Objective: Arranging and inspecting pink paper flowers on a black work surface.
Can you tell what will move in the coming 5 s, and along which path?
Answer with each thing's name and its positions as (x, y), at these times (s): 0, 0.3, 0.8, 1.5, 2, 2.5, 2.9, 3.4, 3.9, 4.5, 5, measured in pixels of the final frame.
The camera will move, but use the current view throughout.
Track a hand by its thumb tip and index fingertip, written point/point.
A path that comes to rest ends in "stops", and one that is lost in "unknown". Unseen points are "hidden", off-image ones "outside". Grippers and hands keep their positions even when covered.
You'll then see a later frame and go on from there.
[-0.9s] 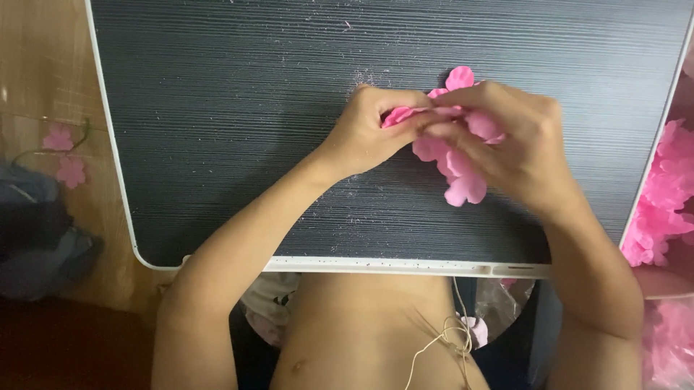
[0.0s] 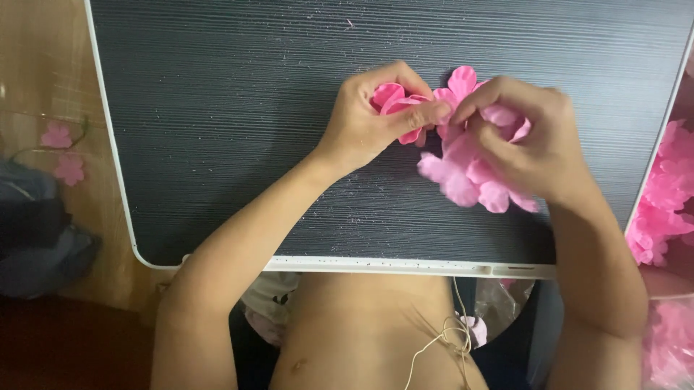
stack of deep pink paper flowers: (399, 106) (401, 104) (410, 99) (403, 108) (402, 95) (408, 109) (397, 108) (411, 108) (409, 124) (406, 114) (413, 113)
bunch of light pink paper flowers: (483, 152) (477, 147) (520, 115) (474, 153) (488, 151) (480, 148) (490, 131) (511, 105) (468, 147) (497, 104) (506, 133)
single light pink paper flower: hidden hidden (490, 65) (348, 221) stops
left hand: (444, 113)/(429, 113) (445, 110)/(437, 104) (431, 97)/(445, 89) (446, 122)/(442, 99) (437, 97)/(439, 91) (433, 106)/(446, 104) (441, 114)/(422, 111) (432, 104)/(446, 87) (449, 137)/(429, 130) (442, 110)/(427, 116) (438, 115)/(446, 92)
right hand: (485, 127)/(458, 120) (424, 133)/(444, 84) (522, 79)/(536, 97) (433, 129)/(450, 116) (455, 123)/(484, 118) (451, 108)/(473, 123) (493, 105)/(470, 93) (510, 86)/(523, 95) (439, 132)/(453, 123) (495, 99)/(475, 72) (479, 91)/(477, 93)

